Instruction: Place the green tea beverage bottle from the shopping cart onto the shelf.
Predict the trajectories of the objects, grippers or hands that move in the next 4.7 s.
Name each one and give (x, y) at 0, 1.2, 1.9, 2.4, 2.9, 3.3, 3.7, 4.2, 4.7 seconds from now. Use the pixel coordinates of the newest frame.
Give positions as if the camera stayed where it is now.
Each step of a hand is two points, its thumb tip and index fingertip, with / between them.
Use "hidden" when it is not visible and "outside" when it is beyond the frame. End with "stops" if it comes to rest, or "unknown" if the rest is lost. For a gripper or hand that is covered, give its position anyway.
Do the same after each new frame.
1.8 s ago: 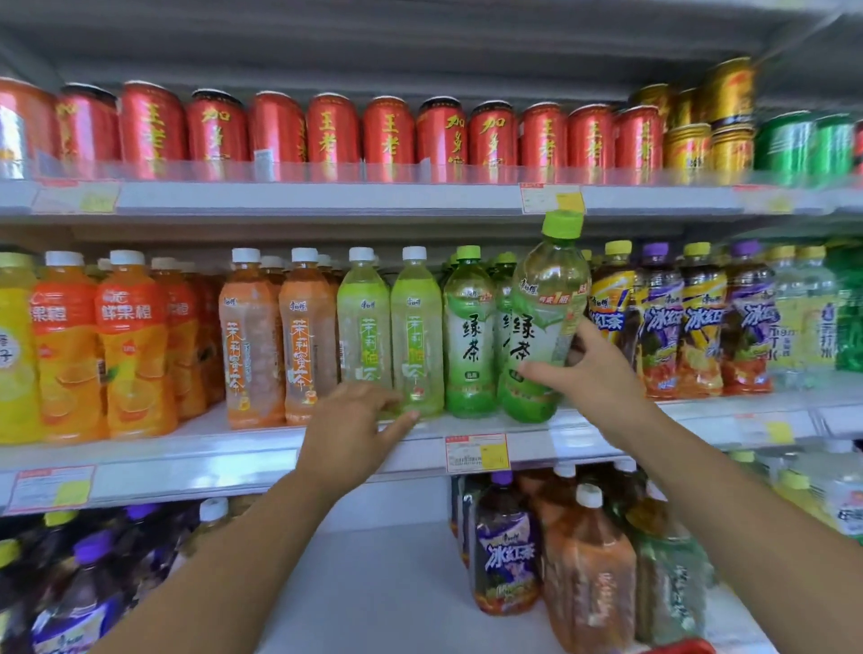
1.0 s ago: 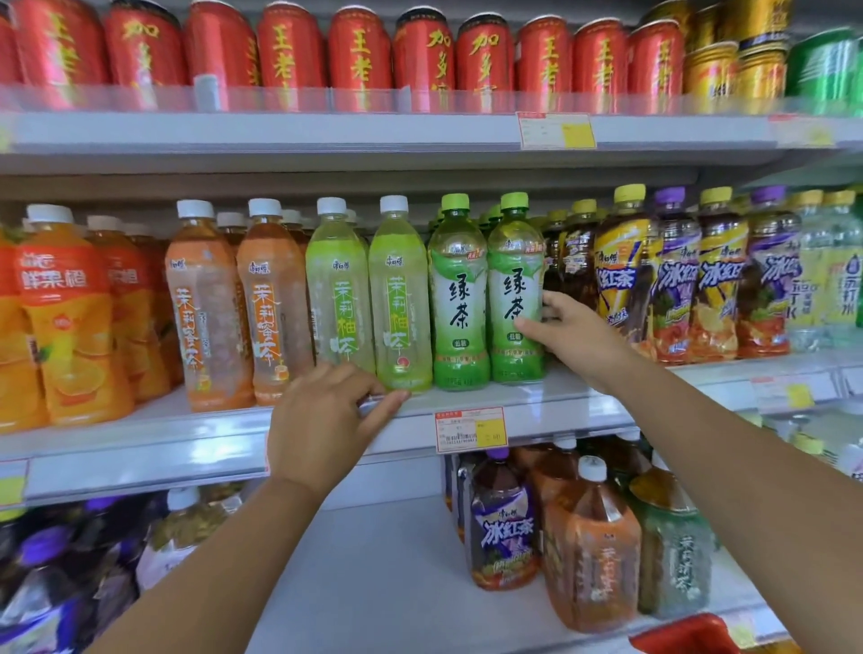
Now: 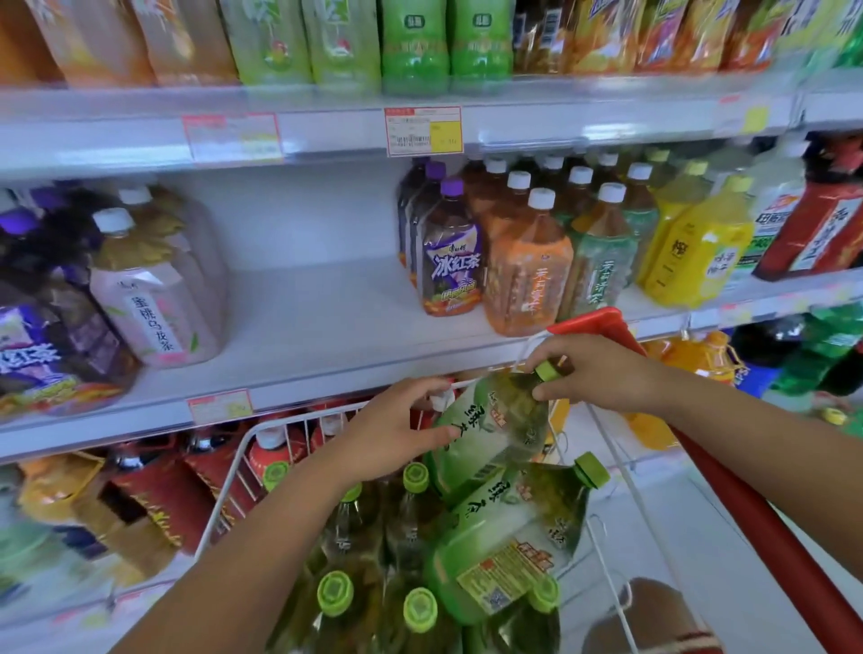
large green tea bottle: (491, 432) (264, 278) (248, 231) (236, 233) stops
large green tea bottle: (351, 529) (351, 529) (351, 529) (351, 529) (351, 529) (351, 513) (300, 410) (266, 296) (299, 252)
left hand: (459, 429)/(455, 378) (231, 372)/(221, 348) (232, 377)/(216, 378) (236, 377)/(210, 387) (299, 465)/(316, 425) (316, 501)/(324, 444) (321, 454)/(335, 359) (295, 326)/(278, 272) (220, 380)/(215, 385)
right hand: (528, 391)/(518, 372) (267, 316)/(289, 263) (244, 254)/(281, 225) (252, 258)/(276, 233) (352, 479)/(358, 455) (345, 493)/(355, 471) (305, 354)/(285, 334) (280, 336)/(306, 268) (309, 282)/(337, 245)

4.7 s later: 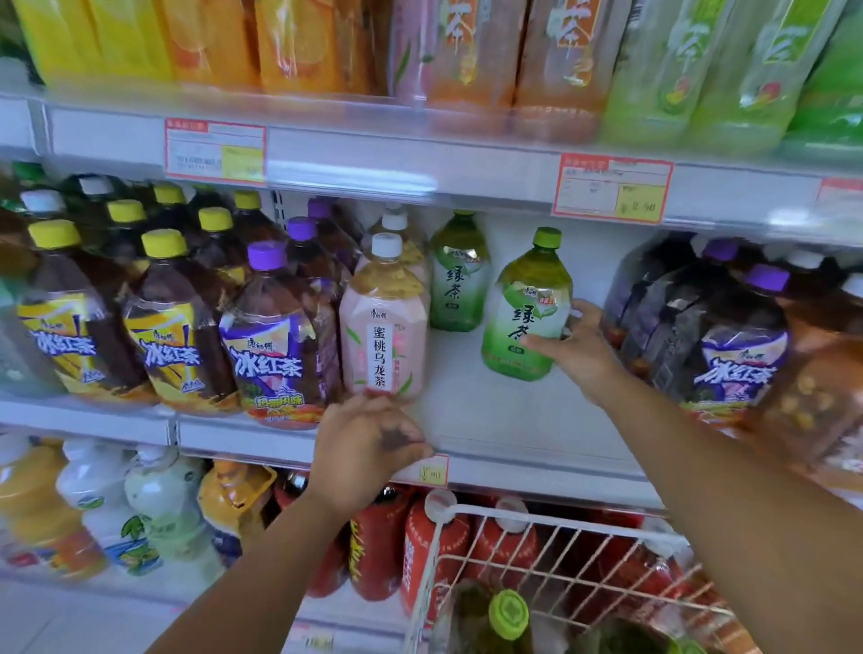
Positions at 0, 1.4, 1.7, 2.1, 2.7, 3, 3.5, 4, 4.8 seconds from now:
large green tea bottle: (527, 310) (522, 279) stops
large green tea bottle: outside outside outside outside (677, 475) (596, 349) (582, 312) (590, 297) (586, 283)
left hand: (436, 444)/(419, 442) outside/(741, 631) outside outside (682, 492)/(659, 386) (502, 429)/(471, 372) (436, 438)/(417, 444) (434, 438)/(412, 444) (445, 436)/(417, 437)
right hand: (524, 344)/(561, 309) outside outside outside (691, 567)/(679, 401) (588, 386)/(622, 325) (567, 337)/(615, 306) (585, 329)/(619, 312) (569, 328)/(617, 315)

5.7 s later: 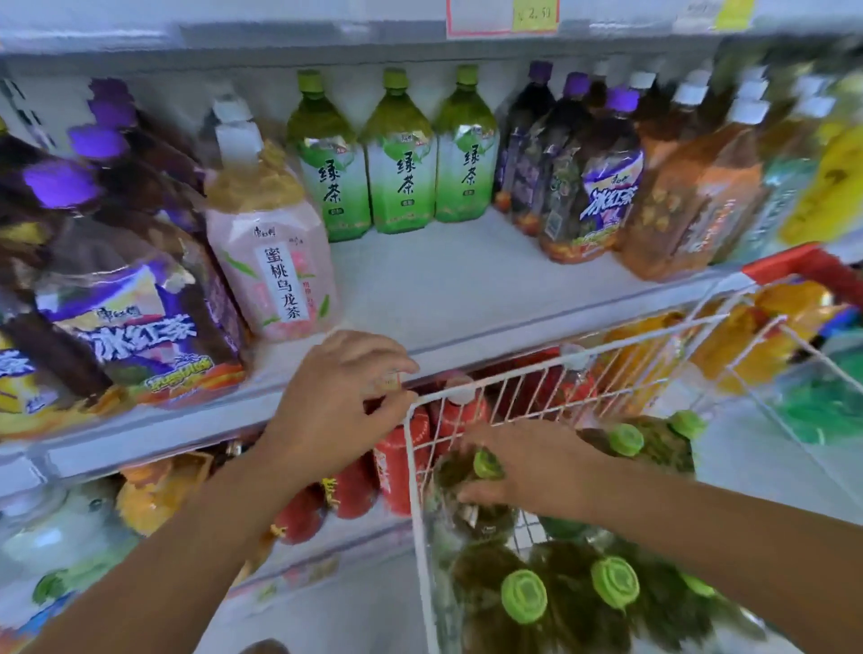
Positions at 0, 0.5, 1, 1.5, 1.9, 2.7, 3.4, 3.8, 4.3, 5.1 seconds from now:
large green tea bottle: (472, 496) (533, 425) (466, 257) (368, 208) (351, 189) stops
large green tea bottle: (600, 452) (600, 452) hidden hidden hidden (601, 486) (563, 364) (482, 231) (434, 192) (430, 178)
left hand: (413, 386)/(416, 365) (534, 471)/(538, 323) (478, 277)/(431, 180) (366, 371)/(361, 351) (360, 365)/(359, 348) (544, 427)/(559, 395) (560, 409)/(548, 310) (487, 283)/(441, 204) (381, 362)/(376, 350) (393, 344)/(389, 318)
right hand: (453, 492)/(459, 442) (546, 372)/(525, 351) (462, 315)/(478, 225) (363, 244)/(398, 196) (342, 226)/(375, 183) (607, 442)/(608, 425) (586, 345)/(591, 238) (483, 293)/(498, 218) (434, 233)/(457, 197) (532, 282)/(525, 261)

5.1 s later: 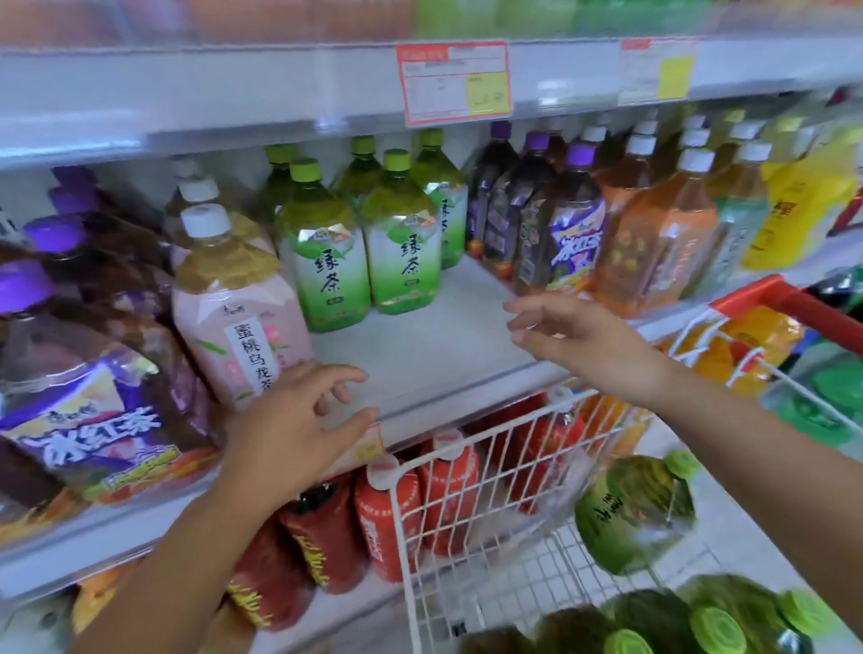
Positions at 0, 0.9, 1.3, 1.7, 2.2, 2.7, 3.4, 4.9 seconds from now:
large green tea bottle: (635, 511) (590, 489) (524, 409) (502, 277) (488, 248) (481, 235) (474, 212) (474, 212)
large green tea bottle: (496, 641) (496, 641) (496, 641) (496, 641) (496, 641) (496, 641) (496, 641) (421, 304)
left hand: (376, 413)/(370, 383) (593, 548)/(565, 414) (530, 458)/(511, 370) (442, 396)/(422, 347) (397, 418)/(396, 411) (398, 414)/(392, 410) (394, 414)/(399, 392) (454, 334)/(394, 231)
right hand: (512, 336)/(503, 315) (611, 463)/(593, 421) (541, 502)/(554, 333) (492, 328)/(538, 227) (476, 288)/(522, 250) (476, 287)/(519, 243) (474, 304)/(489, 267) (412, 362)/(425, 268)

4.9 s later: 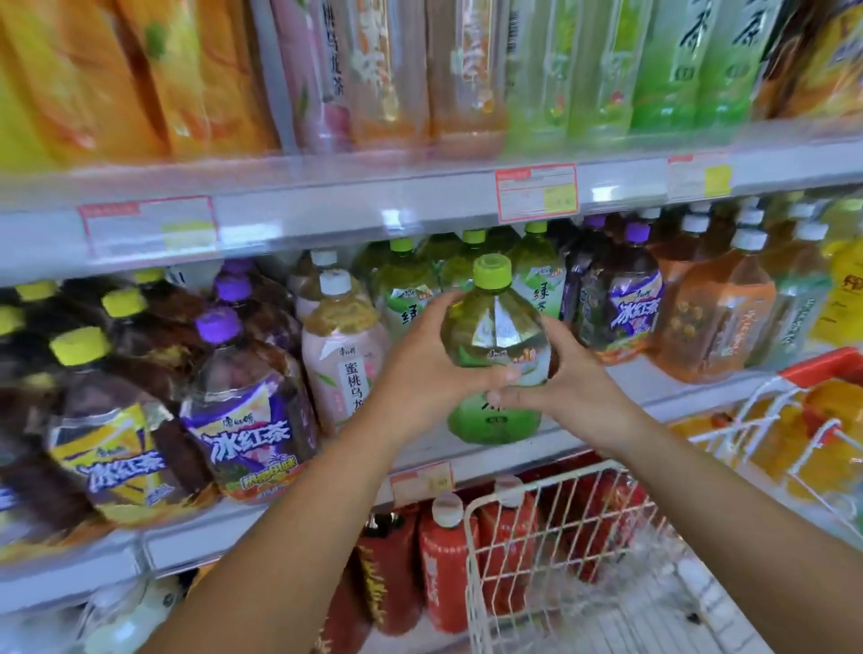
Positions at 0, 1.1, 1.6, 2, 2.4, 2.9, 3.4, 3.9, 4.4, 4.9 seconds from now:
large green tea bottle: (495, 355) (425, 331) stops
large green tea bottle: outside outside outside outside (594, 486) (525, 332) (500, 320) stops
large green tea bottle: outside outside outside outside outside outside outside outside outside (652, 523)
left hand: (526, 381)/(478, 296) (422, 463)/(415, 440) (632, 628)/(661, 566) outside/(658, 561) (606, 520)/(593, 410) (467, 443)/(455, 401) (439, 460)/(439, 448) (505, 490)/(512, 463) (646, 650)/(665, 580) (669, 557)/(638, 446)
right hand: (487, 403)/(502, 326) (494, 376)/(504, 345) outside (650, 653)/(640, 621) (649, 563)/(640, 393) (519, 366)/(539, 304) (498, 343)/(505, 317) (689, 541)/(671, 515) outside (691, 601)/(683, 422)

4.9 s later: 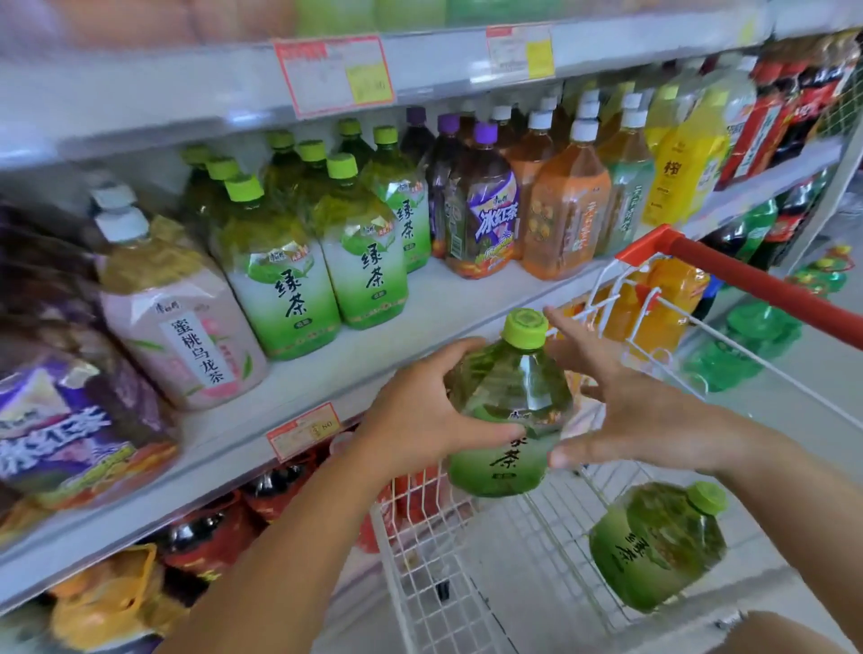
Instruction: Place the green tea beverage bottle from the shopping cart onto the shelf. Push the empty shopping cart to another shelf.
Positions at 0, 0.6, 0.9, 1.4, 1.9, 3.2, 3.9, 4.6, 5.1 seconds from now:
large green tea bottle: (507, 411) (445, 235) (433, 233) (433, 231) (426, 224) stops
large green tea bottle: (657, 542) (657, 542) (657, 542) (657, 542) (657, 542) (511, 429) (315, 289) (297, 304) (302, 312)
left hand: (524, 437)/(497, 345) (376, 377)/(358, 368) (368, 380)/(354, 383) (367, 379)/(354, 382) (367, 379)/(355, 383) (528, 471)/(515, 370) (298, 413)/(292, 409) (302, 393)/(287, 415) (291, 398)/(286, 410)
right hand: (537, 469)/(527, 314) (447, 260)/(471, 200) (442, 248)/(467, 204) (443, 276)/(479, 238) (443, 268)/(462, 261) (508, 379)/(510, 362) (324, 347)/(351, 248) (304, 345)/(320, 277) (335, 350)/(346, 300)

